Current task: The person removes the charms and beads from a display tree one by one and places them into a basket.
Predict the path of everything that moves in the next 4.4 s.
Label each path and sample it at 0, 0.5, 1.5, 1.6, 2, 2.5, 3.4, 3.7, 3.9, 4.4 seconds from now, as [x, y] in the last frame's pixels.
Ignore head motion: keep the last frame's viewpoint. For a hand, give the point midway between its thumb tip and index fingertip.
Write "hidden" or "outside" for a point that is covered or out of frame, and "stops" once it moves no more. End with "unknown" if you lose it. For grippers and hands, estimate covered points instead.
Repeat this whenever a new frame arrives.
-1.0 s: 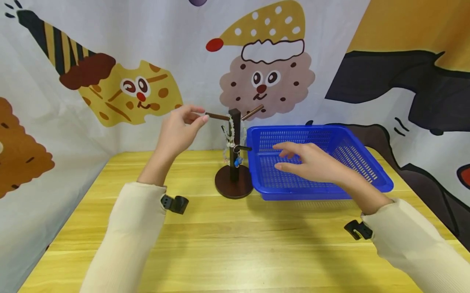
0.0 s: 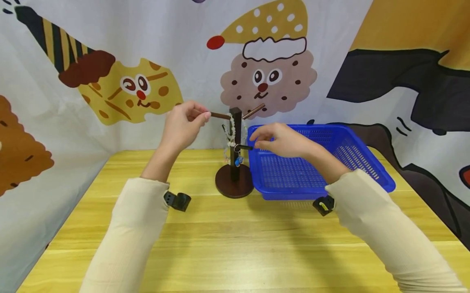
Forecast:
blue charm keychain: [239, 160] [239, 160] [236, 161] [236, 161] [238, 163] [248, 158] [264, 149] [275, 147] [284, 146] [302, 157]
right hand: [254, 144] [250, 154] [240, 157] [240, 157] [241, 157] [252, 153] [270, 144] [279, 141] [289, 140] [306, 152]

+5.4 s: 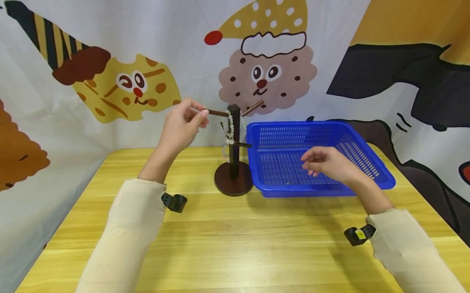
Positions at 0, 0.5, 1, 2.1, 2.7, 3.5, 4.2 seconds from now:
clear bead bracelet with pink charm: [242, 128] [242, 128] [242, 128] [242, 128] [243, 128] [245, 127] [250, 121]
right hand: [304, 165] [300, 153] [287, 146] [256, 133] [245, 130] [249, 127] [257, 118]

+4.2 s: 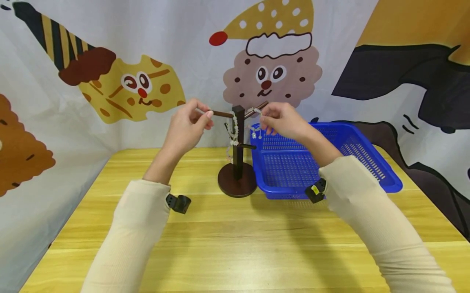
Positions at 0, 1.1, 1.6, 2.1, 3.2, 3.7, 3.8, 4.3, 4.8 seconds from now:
clear bead bracelet with pink charm: [255, 122] [276, 115] [291, 123] [303, 141] [286, 180] stops
right hand: [261, 119] [283, 110] [299, 118] [312, 138] [312, 152] [299, 145] [295, 144] [279, 139] [274, 122]

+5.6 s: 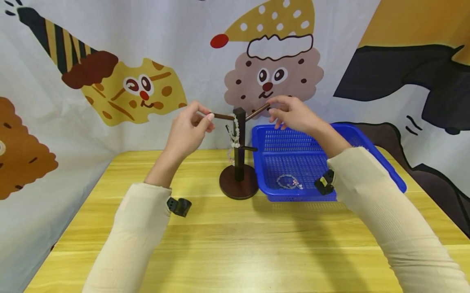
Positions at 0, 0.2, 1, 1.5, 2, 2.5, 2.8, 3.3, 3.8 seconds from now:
pale bead bracelet with white charm: [231, 154] [231, 154] [233, 153] [236, 153] [236, 153] [241, 153] [243, 154] [248, 154] [248, 157]
left hand: [213, 115] [213, 115] [213, 110] [214, 105] [226, 139] [246, 158] [246, 157] [235, 154] [222, 150]
right hand: [269, 107] [269, 107] [276, 111] [280, 116] [281, 117] unknown

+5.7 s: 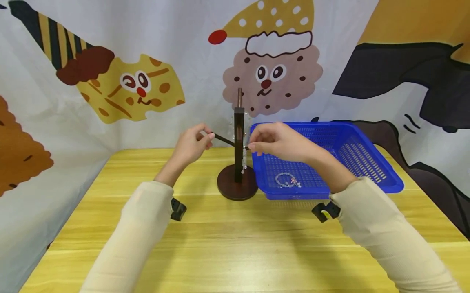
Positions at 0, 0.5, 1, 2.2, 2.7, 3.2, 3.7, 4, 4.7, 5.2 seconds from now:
pale bead bracelet with white charm: [245, 160] [245, 160] [245, 160] [247, 162] [246, 158] [253, 150] [264, 147] [275, 146] [306, 154] [309, 165]
right hand: [251, 149] [250, 155] [245, 157] [246, 156] [249, 151] [256, 144] [267, 140] [279, 140] [314, 148] [316, 160]

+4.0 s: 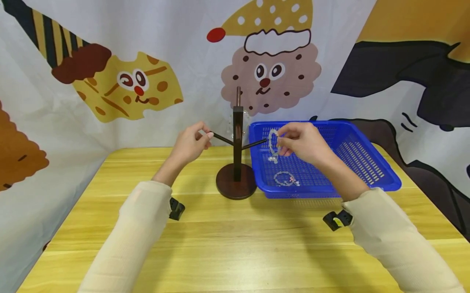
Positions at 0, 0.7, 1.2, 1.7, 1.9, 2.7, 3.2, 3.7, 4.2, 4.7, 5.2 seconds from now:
pale bead bracelet with white charm: [274, 145] [305, 153] [308, 164] [295, 181] stops
left hand: [213, 135] [213, 135] [213, 134] [213, 134] [213, 134] [213, 134] [213, 135] [213, 134] [225, 134] [240, 144] [237, 144]
right hand: [278, 139] [313, 147] [315, 159] [311, 152] [302, 147] [268, 139] [264, 141] stops

